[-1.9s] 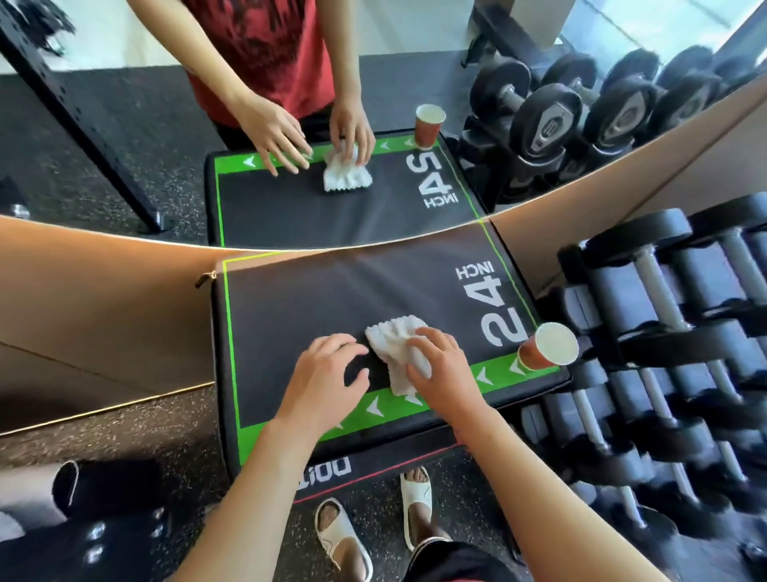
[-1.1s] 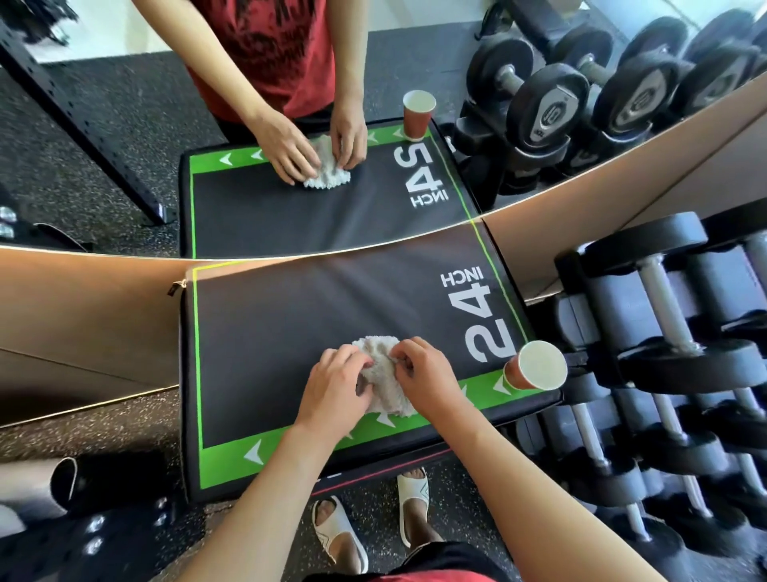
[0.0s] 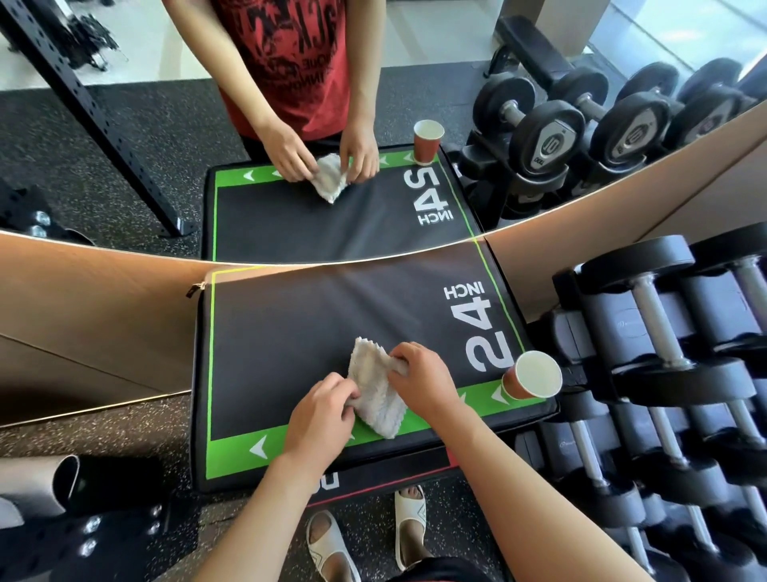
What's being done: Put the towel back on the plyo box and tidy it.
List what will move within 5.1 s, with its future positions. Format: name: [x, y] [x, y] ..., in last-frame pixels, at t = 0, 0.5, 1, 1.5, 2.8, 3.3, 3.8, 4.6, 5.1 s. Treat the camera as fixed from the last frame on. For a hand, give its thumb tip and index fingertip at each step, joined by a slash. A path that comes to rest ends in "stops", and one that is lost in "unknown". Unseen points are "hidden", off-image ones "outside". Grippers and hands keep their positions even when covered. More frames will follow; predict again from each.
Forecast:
small light gray towel: [378, 388] [353, 339] [400, 349] [397, 346] [363, 371] [365, 368] [368, 368] [369, 360] [368, 358]
left hand: [342, 411]/[353, 400] [300, 356]/[320, 352] [340, 385]/[351, 374] [355, 355]/[353, 327] [325, 386]/[332, 363] [334, 379]/[337, 343] [295, 398]/[336, 355] [339, 415]/[331, 390] [327, 401]/[329, 392]
right hand: [395, 370]/[392, 365] [396, 348]/[407, 351] [454, 359]/[453, 358] [431, 348]/[429, 324] [393, 381]/[382, 359] [401, 368]/[388, 339] [434, 373]/[401, 338] [356, 414]/[343, 385] [350, 385]/[344, 383]

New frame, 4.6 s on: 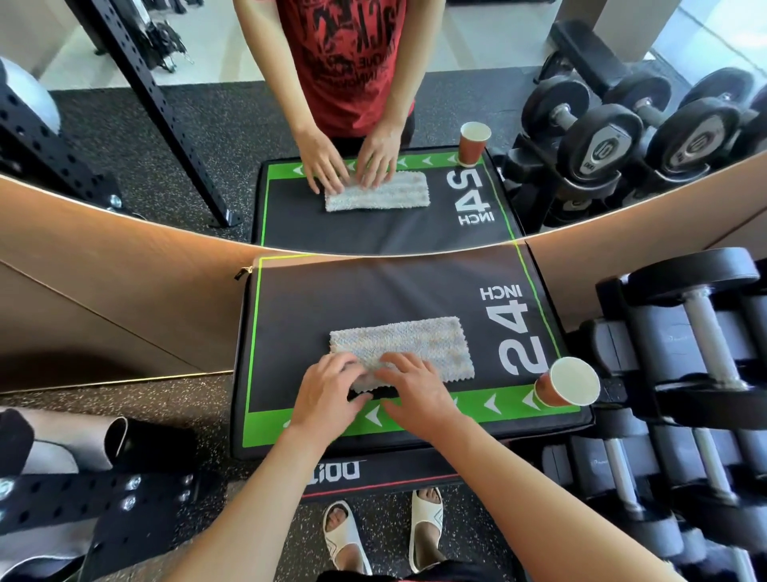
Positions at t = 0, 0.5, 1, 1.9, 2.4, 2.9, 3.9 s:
left hand: [368, 401]/[363, 376] [358, 387]/[361, 379] [366, 377]/[363, 364] [329, 387]/[335, 378] [342, 369]/[346, 359] [335, 352]/[341, 350] [383, 413]/[385, 409]
right hand: [385, 402]/[374, 373] [382, 374]/[375, 372] [383, 363]/[380, 368] [393, 400]/[381, 384] [431, 374]/[417, 361] [441, 354]/[426, 337] [404, 425]/[408, 394]

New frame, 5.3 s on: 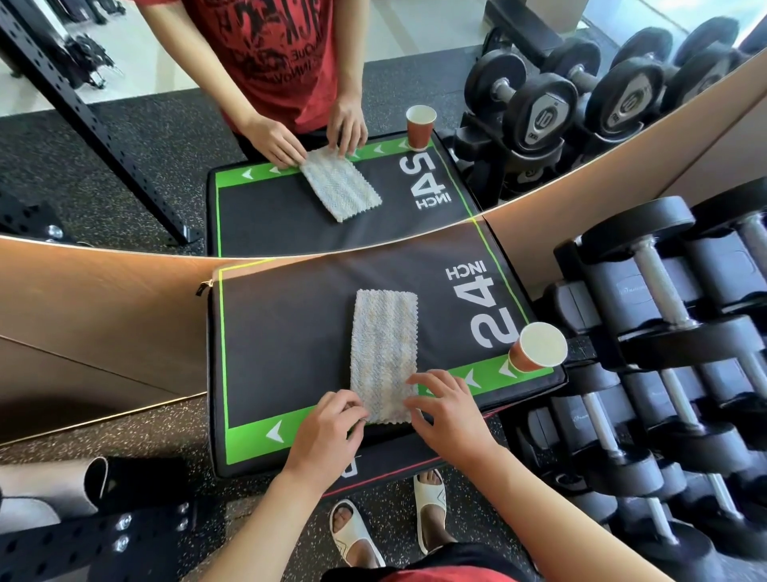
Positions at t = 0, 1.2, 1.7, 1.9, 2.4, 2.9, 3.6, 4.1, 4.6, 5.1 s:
small light gray towel: [383, 355] [383, 367] [382, 370] [383, 373] [385, 402] [383, 403] [363, 360] [365, 376] [369, 380] [385, 380]
left hand: [362, 422]/[367, 416] [365, 407]/[371, 379] [369, 383]/[368, 359] [374, 396]/[370, 369] [381, 439]/[377, 413] [380, 440]/[377, 428] [364, 408]/[364, 396] [336, 389]/[340, 364] [353, 410]/[359, 406] [366, 419]/[367, 393]
right hand: [414, 412]/[407, 410] [402, 394]/[390, 371] [391, 372]/[385, 355] [394, 381]/[388, 367] [403, 421]/[394, 408] [404, 425]/[398, 418] [415, 395]/[390, 386] [384, 383]/[377, 366] [391, 387]/[381, 380] [416, 417]/[408, 409]

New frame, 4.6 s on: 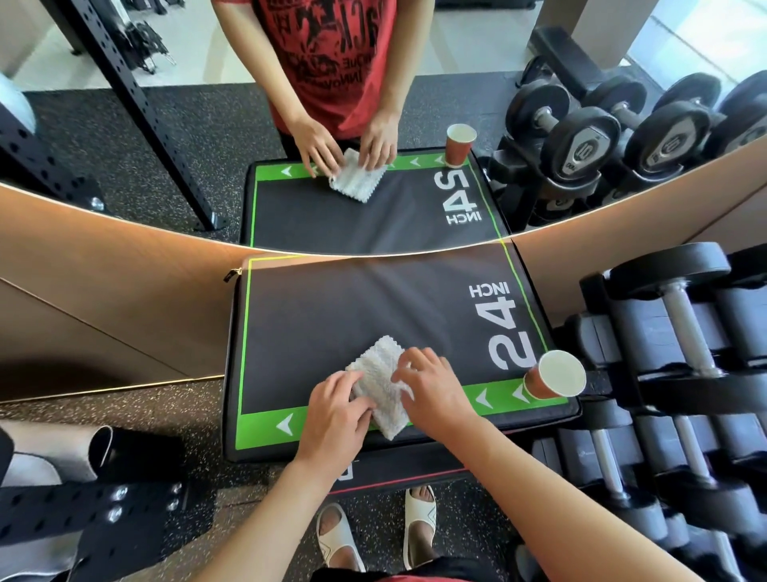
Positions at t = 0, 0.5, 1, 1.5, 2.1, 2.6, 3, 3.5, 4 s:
small light gray towel: [383, 385] [399, 387] [416, 393] [422, 396] [424, 394] [435, 401] [437, 402] [428, 390] [374, 361]
left hand: [364, 413]/[370, 410] [376, 423]/[380, 398] [395, 429]/[409, 403] [384, 430]/[409, 403] [381, 415]/[407, 404] [402, 426]/[414, 413] [413, 416]/[423, 405] [401, 404]/[414, 393] [350, 382]/[359, 365]
right hand: [404, 395]/[395, 387] [427, 428]/[419, 420] [453, 435]/[449, 420] [465, 428]/[450, 397] [455, 381]/[439, 359] [474, 381]/[457, 367] [457, 427]/[447, 415] [443, 413]/[439, 394] [391, 378]/[385, 360]

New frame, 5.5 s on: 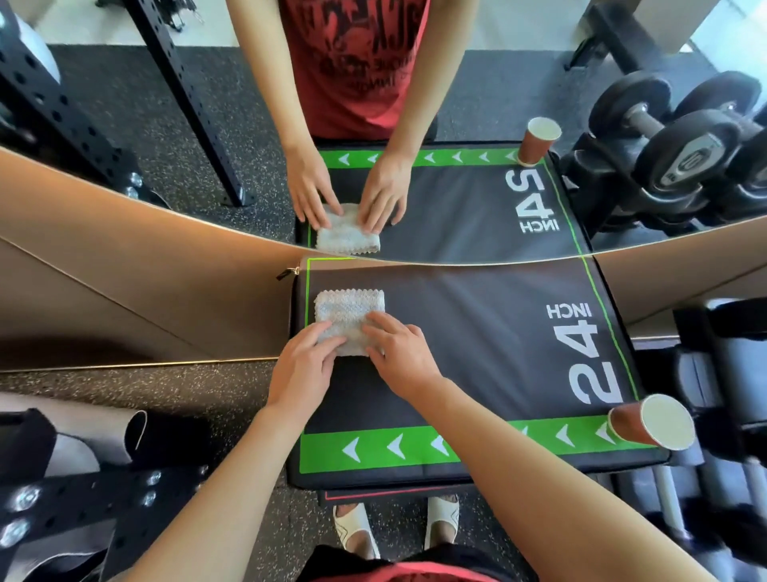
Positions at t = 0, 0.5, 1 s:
small light gray towel: [349, 320] [329, 301] [330, 303]
left hand: [330, 355]/[341, 339] [314, 336]/[325, 319] [321, 354]/[320, 320]
right hand: [375, 349]/[363, 333] [355, 324]/[345, 306] [351, 341]/[351, 309]

